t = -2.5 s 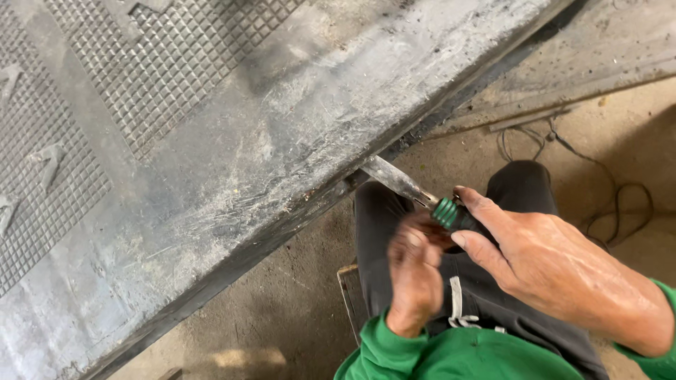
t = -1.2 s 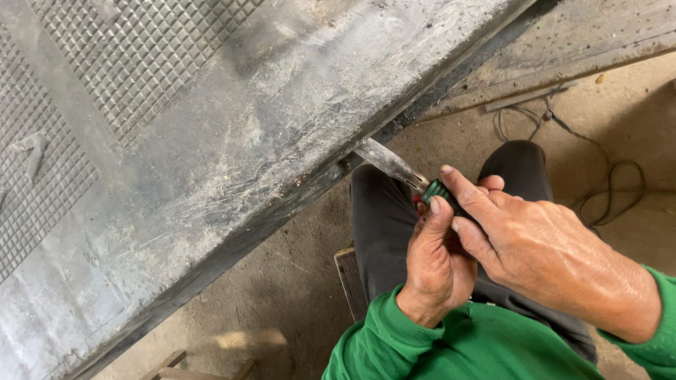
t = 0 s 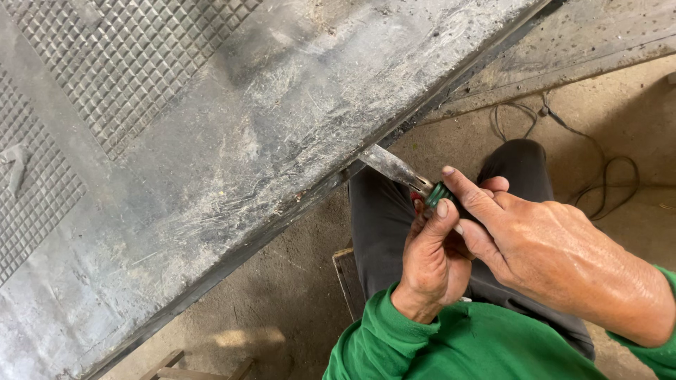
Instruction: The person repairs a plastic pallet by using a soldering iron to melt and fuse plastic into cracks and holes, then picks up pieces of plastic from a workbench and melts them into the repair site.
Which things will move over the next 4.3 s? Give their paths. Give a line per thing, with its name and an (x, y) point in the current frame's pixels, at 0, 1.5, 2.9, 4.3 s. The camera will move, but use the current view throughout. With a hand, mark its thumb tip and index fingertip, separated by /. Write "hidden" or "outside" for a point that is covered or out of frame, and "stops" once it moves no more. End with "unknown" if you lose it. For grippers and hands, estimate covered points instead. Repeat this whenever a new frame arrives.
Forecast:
soldering iron with green and black handle and flat blade: (430, 191) (439, 195) (443, 195) (441, 189)
left hand: (444, 200)/(481, 184) (459, 209)/(491, 202) (460, 211)/(473, 196) (465, 204)/(475, 193)
right hand: (460, 235)/(448, 167) (467, 234)/(457, 175) (478, 241)/(469, 176) (476, 225)/(463, 163)

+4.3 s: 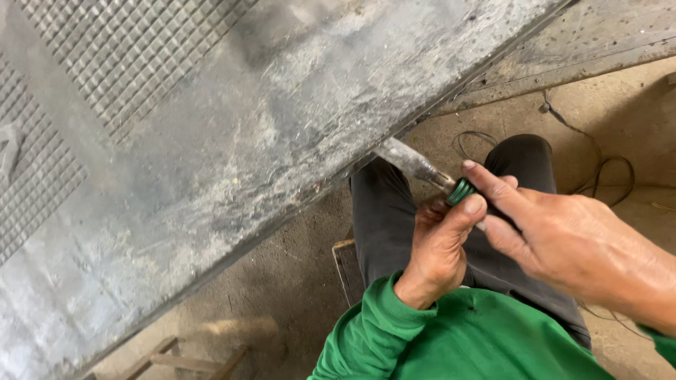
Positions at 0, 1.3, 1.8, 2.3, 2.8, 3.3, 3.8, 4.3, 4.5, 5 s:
soldering iron with green and black handle and flat blade: (450, 186) (464, 190) (463, 194) (461, 193) (460, 193) (459, 191) (458, 193) (459, 192) (471, 191) (461, 197)
left hand: (476, 203)/(486, 192) (495, 204)/(522, 193) (494, 207)/(520, 198) (494, 206)/(517, 196) (492, 206)/(514, 198) (488, 206)/(509, 197) (487, 206)/(509, 196) (490, 210)/(502, 203) (504, 212)/(506, 222) (491, 211)/(509, 201)
right hand: (485, 225)/(473, 159) (499, 235)/(484, 169) (499, 234)/(483, 173) (501, 233)/(483, 172) (497, 232)/(481, 171) (495, 231)/(477, 166) (498, 233)/(477, 169) (495, 230)/(478, 172) (503, 234)/(496, 180) (497, 235)/(480, 179)

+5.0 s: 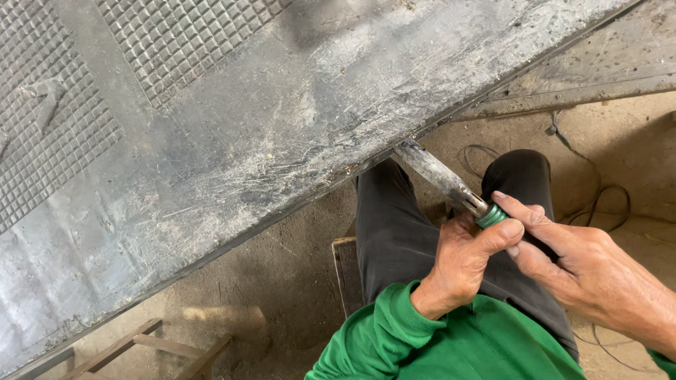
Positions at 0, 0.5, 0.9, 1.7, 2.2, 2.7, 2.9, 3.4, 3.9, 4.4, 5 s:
soldering iron with green and black handle and flat blade: (481, 209) (476, 211) (477, 210) (477, 209) (475, 209) (475, 208) (471, 209) (468, 223) (480, 234) (501, 237) (498, 229)
left hand: (512, 225)/(528, 216) (509, 223)/(528, 215) (510, 222)/(531, 215) (509, 223)/(528, 212) (506, 222)/(524, 209) (504, 222)/(523, 209) (501, 223)/(519, 208) (488, 239)/(516, 229) (500, 246)/(522, 235) (531, 257)/(548, 240) (531, 249)/(548, 235)
right hand: (513, 249)/(499, 194) (504, 255)/(496, 190) (508, 256)/(497, 190) (510, 252)/(497, 186) (508, 249)/(492, 186) (506, 250)/(492, 185) (500, 253)/(489, 187) (494, 282)/(490, 219) (514, 285)/(509, 230) (542, 289)/(535, 240) (533, 284)/(525, 219)

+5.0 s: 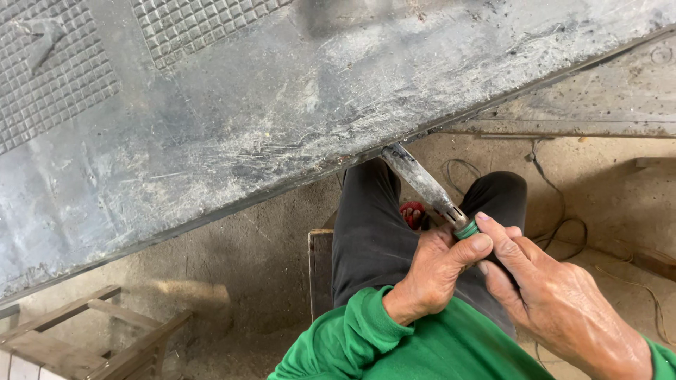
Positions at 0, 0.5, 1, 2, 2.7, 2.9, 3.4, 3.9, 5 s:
soldering iron with green and black handle and flat blade: (458, 221) (458, 219) (458, 218) (461, 215) (477, 210) (474, 209) (478, 204) (486, 204) (488, 202)
left hand: (484, 239)/(501, 230) (484, 238)/(500, 228) (485, 235)/(502, 225) (486, 230)/(504, 223) (507, 226)/(519, 219) (504, 227)/(518, 218) (505, 221)/(519, 211) (514, 221)/(530, 206) (514, 218)/(525, 208)
right hand: (483, 274)/(483, 213) (482, 271)/(479, 205) (481, 265)/(475, 201) (484, 261)/(478, 198) (511, 249)/(500, 197) (515, 249)/(501, 198) (515, 244)/(497, 190) (530, 240)/(498, 184) (533, 234)/(500, 183)

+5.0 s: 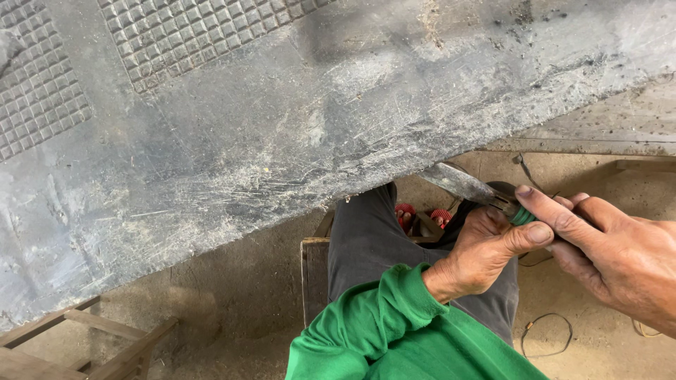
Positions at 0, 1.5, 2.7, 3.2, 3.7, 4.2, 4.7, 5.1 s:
soldering iron with green and black handle and flat blade: (511, 208) (521, 204) (525, 205) (521, 205) (540, 207) (534, 204) (537, 199) (536, 196)
left hand: (542, 230)/(552, 220) (551, 229)/(562, 218) (556, 228)/(568, 219) (547, 229)/(556, 231) (579, 233)/(586, 233) (566, 229)/(576, 233) (570, 223)/(576, 229) (567, 225)/(569, 230)
right hand: (553, 246)/(526, 190) (560, 241)/(540, 190) (564, 242)/(539, 184) (560, 240)/(537, 185) (589, 239)/(571, 191) (574, 243)/(553, 183) (584, 233)/(555, 180) (578, 229)/(553, 175)

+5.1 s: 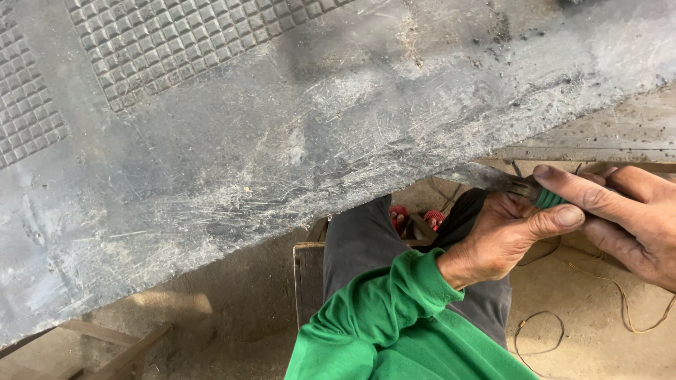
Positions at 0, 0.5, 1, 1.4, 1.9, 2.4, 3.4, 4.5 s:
left hand: (565, 219)/(568, 224) (567, 218)/(570, 226) (560, 218)/(566, 227) (559, 217)/(564, 228) (555, 217)/(561, 224) (564, 223)/(565, 232) (568, 214)/(580, 211) (559, 208)/(583, 191)
right hand: (578, 222)/(550, 169) (580, 226)/(550, 171) (570, 226)/(541, 171) (571, 225)/(537, 171) (563, 225)/(533, 171) (569, 229)/(554, 182) (578, 224)/(551, 172) (582, 228)/(572, 168)

